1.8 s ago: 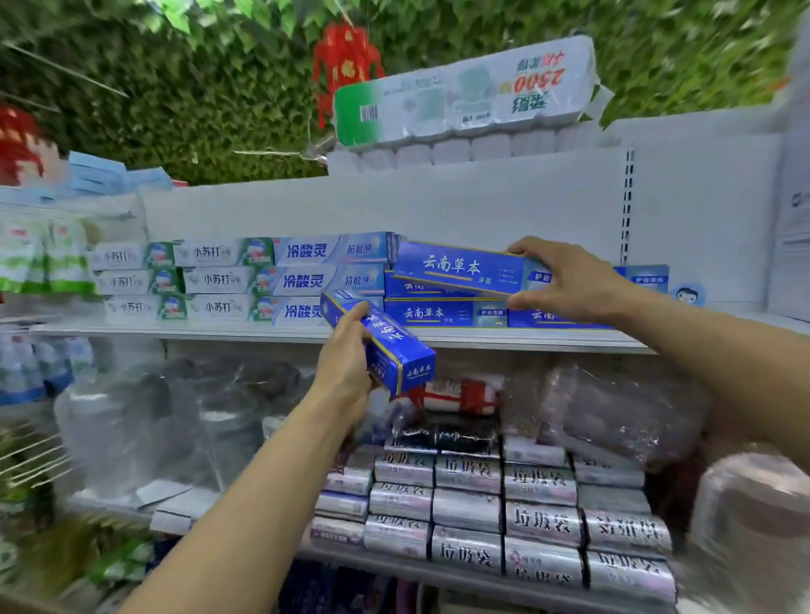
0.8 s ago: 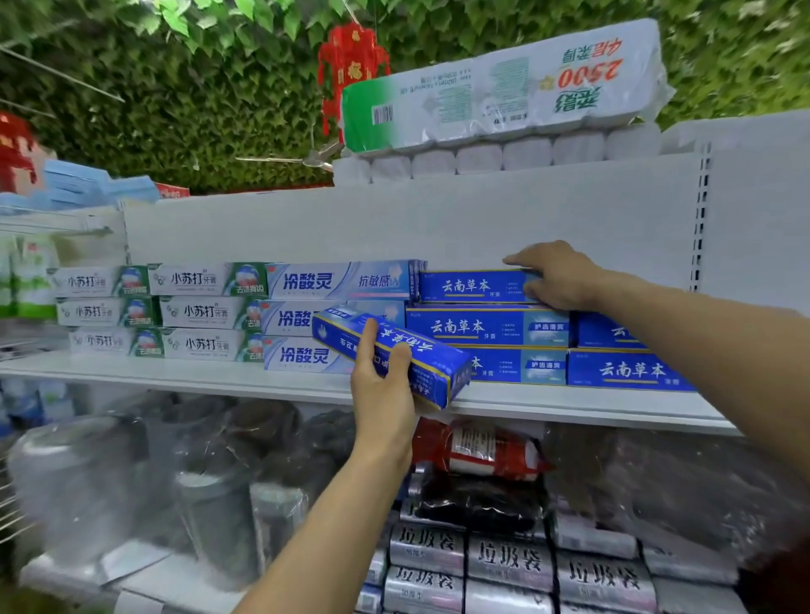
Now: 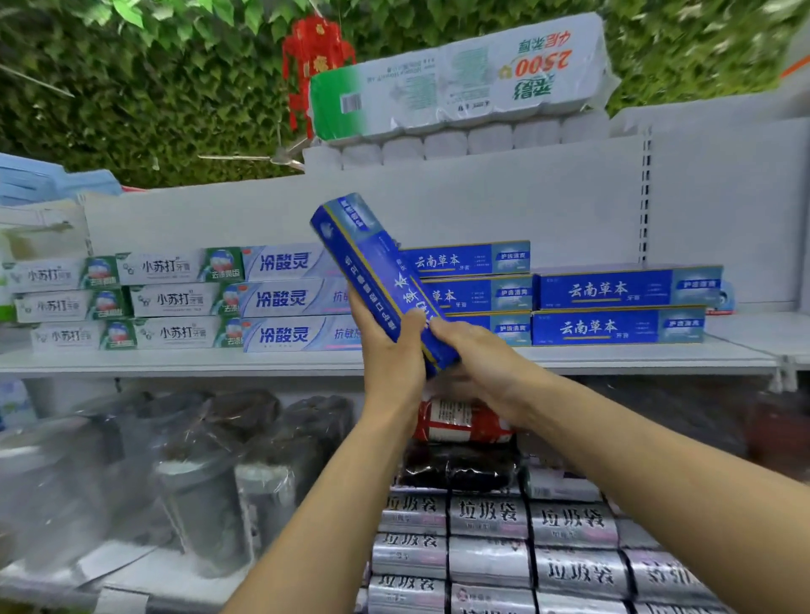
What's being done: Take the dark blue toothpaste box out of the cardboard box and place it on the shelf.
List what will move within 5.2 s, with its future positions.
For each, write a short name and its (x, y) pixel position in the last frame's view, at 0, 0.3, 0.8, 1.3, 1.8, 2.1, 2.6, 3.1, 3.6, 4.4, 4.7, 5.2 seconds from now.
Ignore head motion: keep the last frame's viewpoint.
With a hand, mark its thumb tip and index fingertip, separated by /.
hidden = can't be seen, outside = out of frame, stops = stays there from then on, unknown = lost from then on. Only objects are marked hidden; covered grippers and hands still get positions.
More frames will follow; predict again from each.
dark blue toothpaste box: (383, 281) (502, 299) (658, 194) (628, 235) (631, 243) (627, 252) stops
left hand: (415, 316)/(367, 270) (475, 318)/(504, 297) (492, 238)/(482, 210) (493, 256)/(494, 235) (499, 255)/(497, 236) (514, 241)/(500, 226) (532, 286)/(524, 271) (566, 500)/(554, 464) outside outside outside outside
right hand: (425, 322)/(414, 334) (518, 239)/(522, 249) (688, 186)/(690, 190) (653, 235)/(655, 237) (654, 243)/(653, 247) (669, 240)/(675, 230) (689, 281)/(677, 259) (701, 514)/(673, 467) outside outside outside outside

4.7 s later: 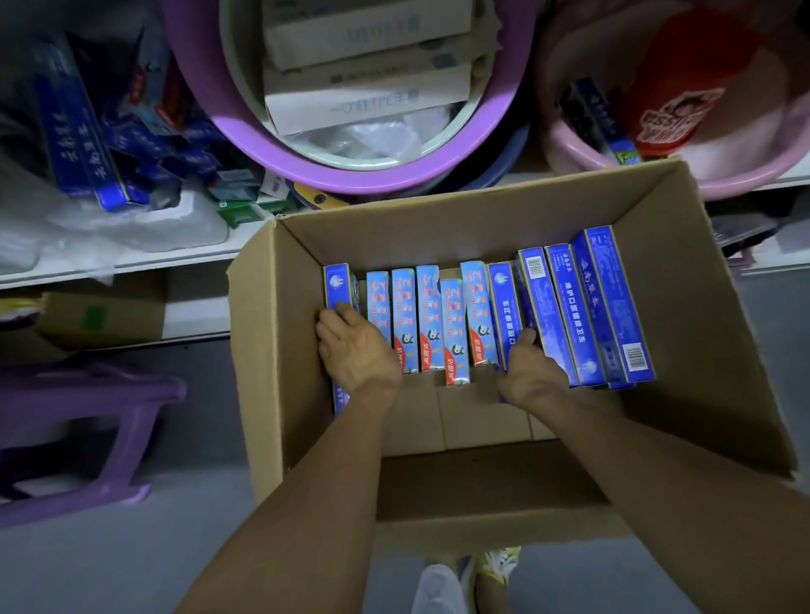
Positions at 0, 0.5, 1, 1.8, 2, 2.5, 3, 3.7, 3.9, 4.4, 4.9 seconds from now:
dark blue toothpaste box: (506, 323) (526, 340) hidden hidden hidden hidden hidden hidden hidden hidden hidden
dark blue toothpaste box with green end: (339, 317) (377, 349) hidden hidden hidden hidden hidden hidden hidden hidden hidden
left hand: (369, 342)/(336, 306) (385, 342)/(392, 325) (413, 262)/(466, 300) unknown
right hand: (496, 368)/(525, 340) (520, 374)/(532, 354) (565, 320)/(562, 244) unknown

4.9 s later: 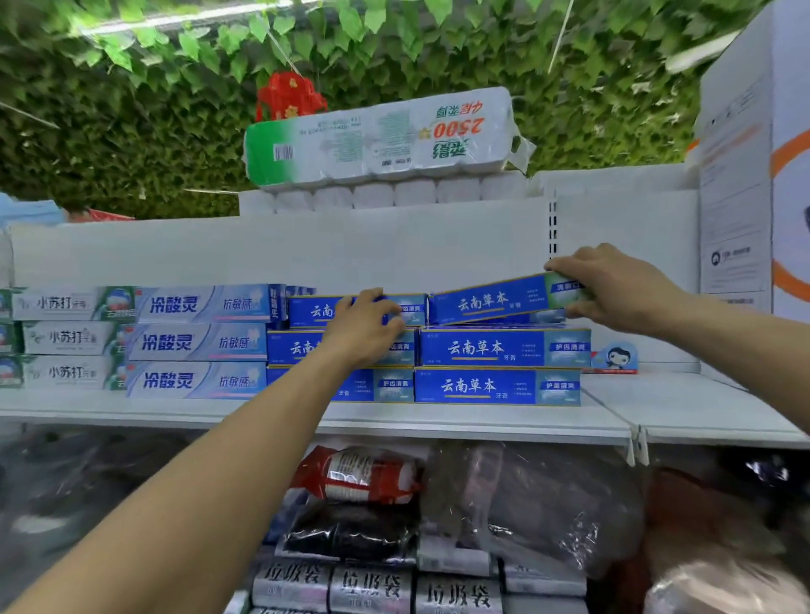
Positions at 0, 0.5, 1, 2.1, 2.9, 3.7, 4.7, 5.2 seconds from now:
dark blue toothpaste box: outside outside outside outside outside outside outside (337, 514)
left hand: (399, 316)/(401, 311) (406, 311)/(400, 301) (401, 310)/(395, 293) outside outside outside outside (253, 547)/(290, 574)
right hand: (561, 307)/(548, 261) (554, 314)/(532, 271) (542, 302)/(525, 262) outside outside outside outside (389, 594)/(397, 514)

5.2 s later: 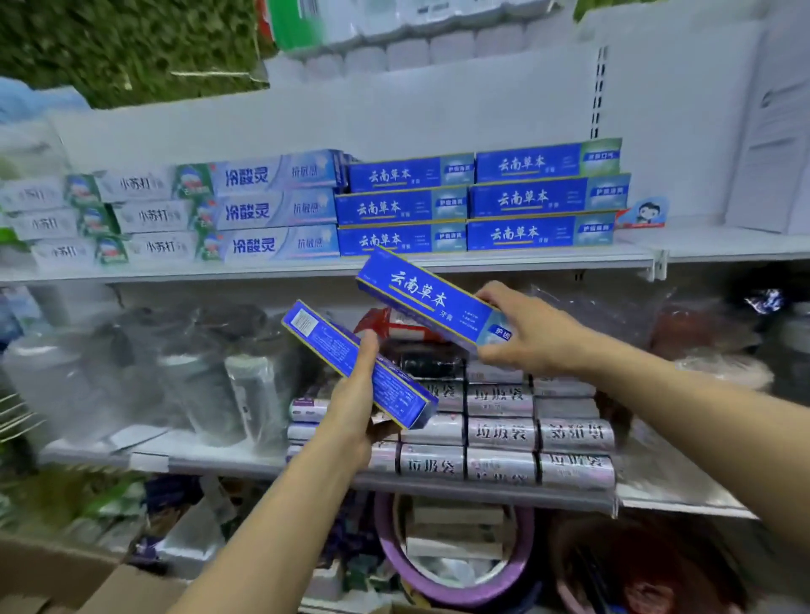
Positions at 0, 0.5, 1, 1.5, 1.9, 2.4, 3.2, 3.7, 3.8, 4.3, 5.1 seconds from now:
dark blue toothpaste box: (437, 301) (414, 160) (397, 173) stops
dark blue toothpaste box: (359, 365) (335, 249) (328, 231) (336, 222) (424, 233) (549, 139) (546, 163) (552, 159) stops
left hand: (374, 331)/(395, 356) (346, 217)/(372, 241) (343, 203)/(369, 220) (370, 228)/(380, 211) (436, 230)/(434, 229) (449, 172)/(449, 148) (457, 184)/(452, 147) (447, 207)/(443, 183) (446, 235)/(444, 214) (479, 438)/(480, 427) outside
right hand: (472, 354)/(472, 311) (457, 180)/(449, 137) (436, 188)/(427, 155) (374, 205)/(370, 204) (472, 223)/(423, 195) (588, 157)/(588, 111) (576, 162)/(575, 131) (526, 199)/(526, 181) (519, 229)/(519, 216) (529, 428)/(521, 413) outside

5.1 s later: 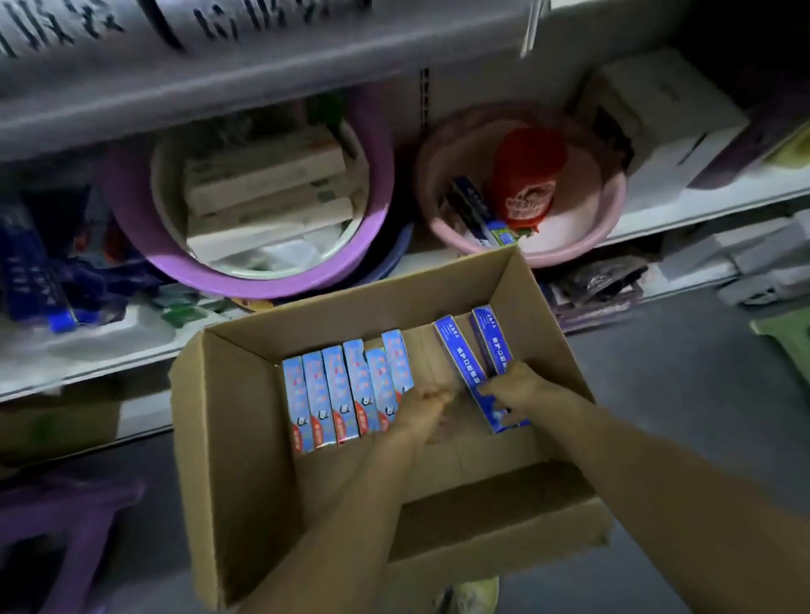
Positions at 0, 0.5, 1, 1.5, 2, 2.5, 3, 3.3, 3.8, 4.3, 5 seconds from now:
dark blue toothpaste box: (497, 352) (481, 372) (469, 369) (437, 297) hidden hidden hidden hidden hidden hidden hidden
dark blue toothpaste box: (470, 371) (462, 380) (441, 376) (337, 339) outside hidden hidden hidden hidden hidden hidden
left hand: (451, 395)/(454, 396) (466, 362)/(466, 376) (468, 379)/(460, 377) (381, 337)/(383, 310) unknown
right hand: (479, 390)/(487, 382) (470, 381)/(485, 378) (466, 387)/(474, 363) (429, 256)/(419, 290) unknown

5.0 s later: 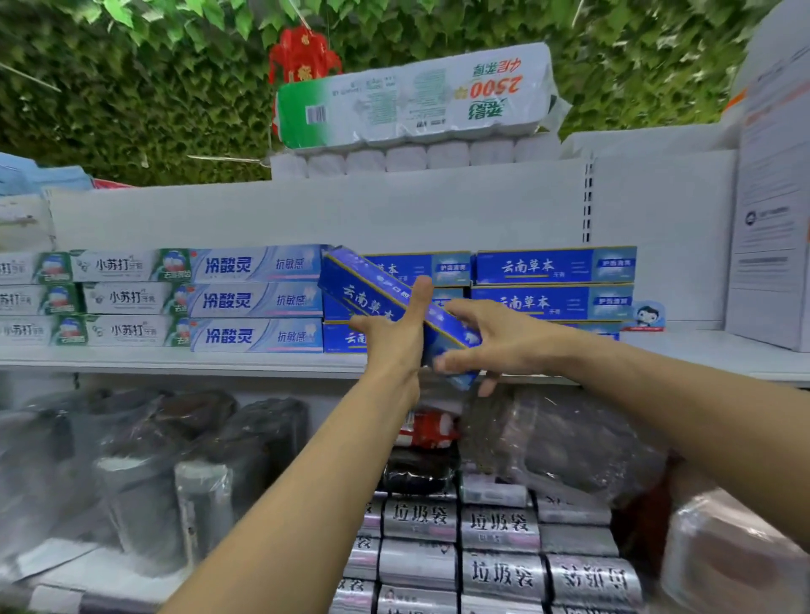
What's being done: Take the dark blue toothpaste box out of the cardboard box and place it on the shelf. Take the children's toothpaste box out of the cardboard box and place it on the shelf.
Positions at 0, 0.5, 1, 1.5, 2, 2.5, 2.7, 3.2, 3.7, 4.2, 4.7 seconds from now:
dark blue toothpaste box: (399, 311) (577, 245) (553, 268) (548, 266) (549, 269) (549, 269) hidden hidden hidden hidden hidden
left hand: (430, 276)/(378, 310) (495, 255)/(455, 195) (499, 286)/(488, 235) (502, 284)/(483, 232) (543, 311)/(522, 272) (607, 556)/(584, 522) outside outside outside outside outside
right hand: (431, 362)/(432, 343) (620, 249)/(612, 227) (595, 258)/(592, 245) (591, 270)/(588, 244) (659, 290)/(652, 256) (705, 562)/(675, 514) outside outside outside outside outside

